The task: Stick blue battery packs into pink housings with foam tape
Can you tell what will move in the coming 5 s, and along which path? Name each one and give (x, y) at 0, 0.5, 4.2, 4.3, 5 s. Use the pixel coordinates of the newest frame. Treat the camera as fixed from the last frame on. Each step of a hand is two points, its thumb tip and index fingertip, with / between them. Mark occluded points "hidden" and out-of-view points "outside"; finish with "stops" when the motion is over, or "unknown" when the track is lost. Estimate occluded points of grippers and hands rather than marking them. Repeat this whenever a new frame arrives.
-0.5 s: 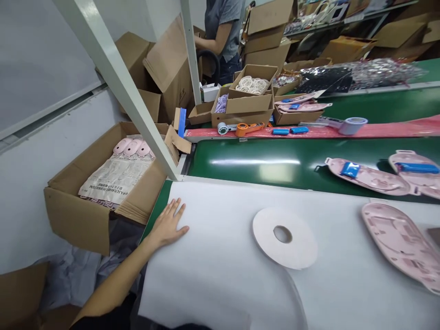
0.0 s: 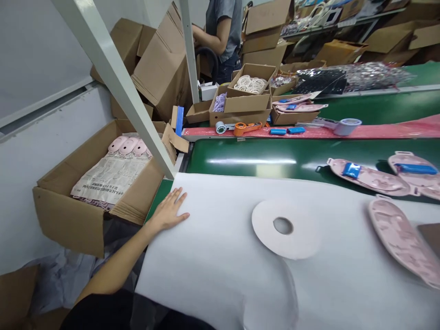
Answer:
white foam sheet: (316, 270) (333, 279) hidden hidden hidden
left hand: (187, 213)/(185, 194) (179, 202)/(174, 186) unknown

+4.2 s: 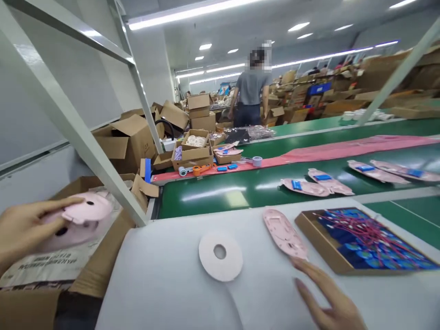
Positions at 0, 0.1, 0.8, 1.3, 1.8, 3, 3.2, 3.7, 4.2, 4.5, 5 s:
pink plastic housing: hidden hidden outside outside outside (392, 324) outside (334, 298) (334, 293) (334, 295) (326, 284)
right hand: (293, 285)/(288, 262) (256, 307)/(248, 262) outside/(295, 321) outside outside outside (377, 292)/(347, 282) outside/(320, 301) (336, 324)/(319, 295) (337, 327)/(320, 296) (328, 315)/(315, 288)

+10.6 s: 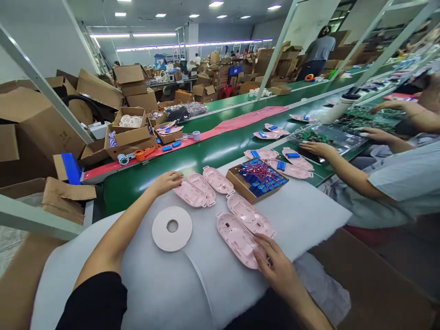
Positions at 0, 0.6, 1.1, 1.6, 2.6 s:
white foam tape roll: (172, 227) (172, 227) (171, 231) (154, 248) (209, 256)
pink plastic housing: (188, 192) (214, 185) (213, 202) (186, 199) (186, 199)
left hand: (182, 187)/(182, 183) (204, 210)/(208, 206) (169, 257)/(171, 235) (160, 276)/(159, 255) (219, 304)/(209, 272)
right hand: (256, 251)/(251, 241) (234, 215)/(232, 190) (228, 200)/(223, 193) (202, 242)/(197, 227) (232, 281)/(244, 296)

